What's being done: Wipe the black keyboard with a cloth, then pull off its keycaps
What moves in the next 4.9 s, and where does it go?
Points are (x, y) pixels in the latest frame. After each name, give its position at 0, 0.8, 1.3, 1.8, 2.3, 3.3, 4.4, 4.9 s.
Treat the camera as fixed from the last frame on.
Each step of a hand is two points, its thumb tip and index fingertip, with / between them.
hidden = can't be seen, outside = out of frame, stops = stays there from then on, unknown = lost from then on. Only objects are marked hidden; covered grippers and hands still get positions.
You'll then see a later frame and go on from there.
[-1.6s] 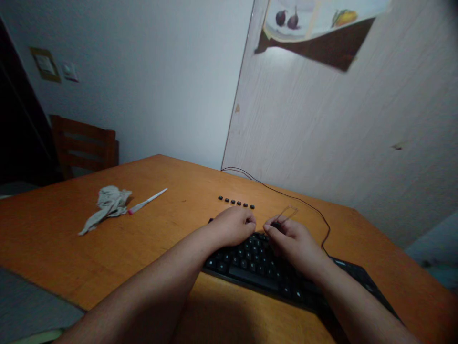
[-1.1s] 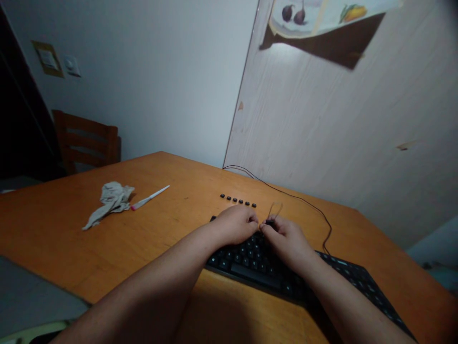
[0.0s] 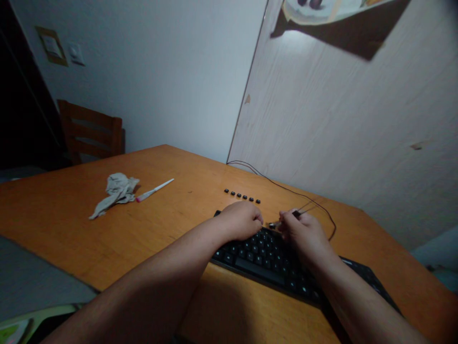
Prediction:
wire keycap puller with black handle: (295, 214) (295, 215) (286, 219) (285, 230) (292, 205) hidden (311, 209) (299, 216)
small black keycap: (272, 226) (268, 217) (266, 215) (266, 216) (278, 203) (264, 203) stops
left hand: (260, 223)/(262, 228) (272, 223)/(267, 219) (264, 216)/(266, 211) (262, 214)/(266, 210) (247, 217)/(251, 221) (247, 220)/(249, 224) stops
right hand: (279, 211)/(281, 224) (280, 209)/(278, 216) (280, 214)/(274, 208) (271, 222)/(269, 218) (281, 205)/(279, 205) (267, 204)/(266, 204) (304, 206)/(294, 211) (287, 215)/(284, 228)

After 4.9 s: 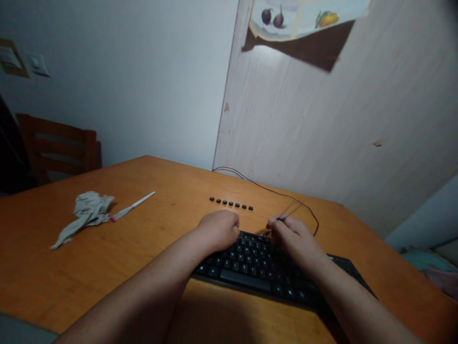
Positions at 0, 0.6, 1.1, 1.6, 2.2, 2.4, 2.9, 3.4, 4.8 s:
wire keycap puller with black handle: (281, 219) (274, 223) (271, 224) (273, 224) (285, 217) (285, 217) (283, 221) (275, 232) (266, 209)
small black keycap: hidden hidden hidden hidden (267, 232) (262, 230) (256, 227) (253, 225) (256, 210)
left hand: (234, 229)/(236, 232) (236, 230)/(237, 233) (235, 231)/(237, 233) (241, 231)/(240, 233) (241, 233)/(246, 236) (249, 233)/(254, 227) (258, 232)/(256, 230) (252, 227)/(253, 223) (238, 211)/(238, 211)
right hand: (270, 219)/(269, 232) (263, 223)/(267, 239) (261, 226)/(262, 237) (259, 223)/(265, 236) (271, 216)/(275, 230) (270, 214)/(272, 229) (267, 216)/(268, 227) (259, 228)/(258, 223) (259, 211)/(258, 211)

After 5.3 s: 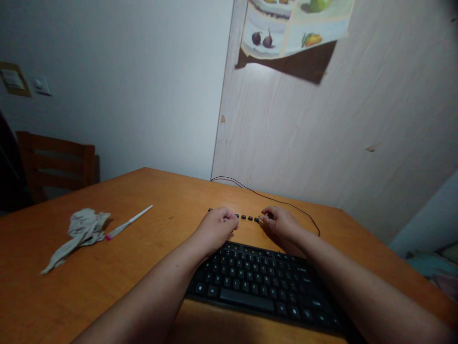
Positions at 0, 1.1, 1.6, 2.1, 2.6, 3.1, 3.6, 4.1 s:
wire keycap puller with black handle: (270, 216) (288, 235) (281, 238) (274, 240) (278, 238) (291, 227) (284, 234) (279, 239)
small black keycap: hidden hidden hidden hidden hidden (270, 243) (258, 240) (253, 237)
left hand: (237, 224)/(238, 225) (242, 241)/(244, 242) (243, 241)/(244, 242) (243, 242)/(245, 243) (247, 245)/(250, 250) (246, 247)/(250, 251) (261, 240)/(257, 240) (253, 238)/(252, 234)
right hand: (262, 217)/(262, 216) (270, 240)/(278, 242) (268, 242)/(273, 246) (264, 243)/(265, 247) (268, 242)/(272, 250) (275, 229)/(282, 241) (266, 230)/(272, 241) (265, 236)/(260, 231)

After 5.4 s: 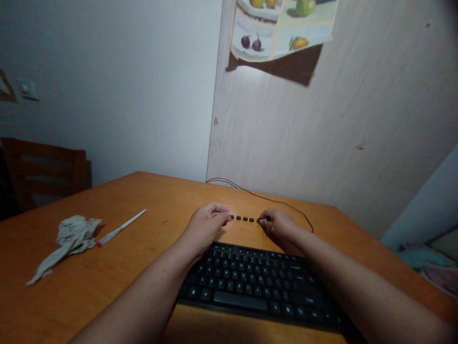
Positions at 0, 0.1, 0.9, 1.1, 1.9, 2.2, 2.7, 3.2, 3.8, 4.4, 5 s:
wire keycap puller with black handle: (268, 219) (268, 218) (268, 217) (278, 213) (340, 226) (339, 225) (335, 228) (296, 240) (287, 239) (284, 237) (284, 239)
left hand: (231, 216)/(230, 214) (231, 216)/(230, 215) (231, 217)/(230, 218) (231, 215)/(230, 216) (254, 198)/(246, 209) (263, 200)/(257, 209) (257, 239)/(257, 243) (257, 246)/(257, 251) (258, 247)/(258, 251) (259, 248)/(259, 250) (261, 251)/(259, 252)
right hand: (261, 223)/(261, 223) (261, 221)/(260, 222) (260, 221)/(259, 220) (268, 215)/(268, 215) (327, 222)/(327, 223) (327, 219)/(320, 219) (326, 220)/(328, 228) (282, 234)/(286, 242) (276, 238)/(283, 246) (274, 238)/(278, 243) (274, 239)/(278, 245)

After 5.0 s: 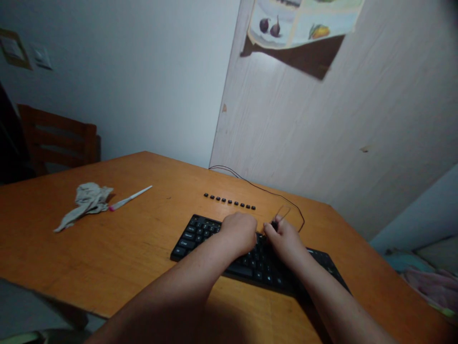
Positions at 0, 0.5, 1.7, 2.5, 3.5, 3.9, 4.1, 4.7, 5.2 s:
wire keycap puller with black handle: (275, 225) (280, 226) (295, 224) (275, 236) (293, 217) (279, 207) (272, 205) (268, 205) (267, 206)
small black keycap: hidden hidden hidden (265, 236) (277, 215) (269, 211) (263, 209) (259, 209) (259, 209)
left hand: (253, 232)/(250, 234) (253, 232)/(253, 235) (256, 225)/(257, 224) (252, 227)/(254, 229) (252, 217)/(254, 214) (243, 216)/(244, 221) (244, 216)/(245, 221) stops
right hand: (265, 224)/(269, 230) (268, 225)/(270, 230) (288, 217)/(280, 221) (266, 237)/(262, 236) (277, 218)/(275, 218) (271, 213)/(269, 213) (264, 212)/(264, 212) (260, 211)/(259, 212) (260, 211)/(258, 212)

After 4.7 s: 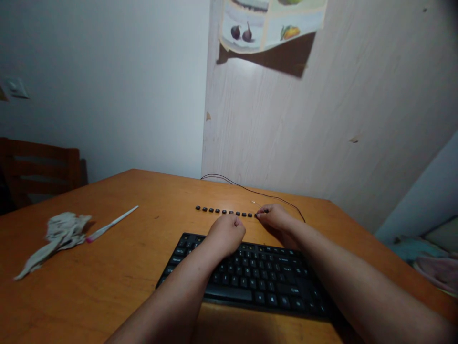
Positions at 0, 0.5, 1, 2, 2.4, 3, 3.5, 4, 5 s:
wire keycap puller with black handle: (266, 210) (265, 211) (269, 206) (290, 230) (284, 236) (276, 233) (280, 232) (286, 228) (288, 229)
small black keycap: hidden hidden hidden hidden hidden hidden hidden (269, 245) (261, 235)
left hand: (239, 230)/(242, 235) (240, 230)/(243, 236) (241, 230)/(243, 236) (245, 236)/(247, 241) (246, 236)/(247, 240) (246, 238)/(248, 241) (250, 243)/(254, 247) (250, 245)/(254, 248) (262, 237)/(260, 230)
right hand: (258, 217)/(257, 218) (258, 218)/(256, 219) (262, 210)/(263, 214) (280, 234)/(279, 233) (275, 239)/(272, 240) (269, 237)/(268, 245) (269, 233)/(275, 245) (273, 227)/(278, 240) (276, 226)/(271, 220)

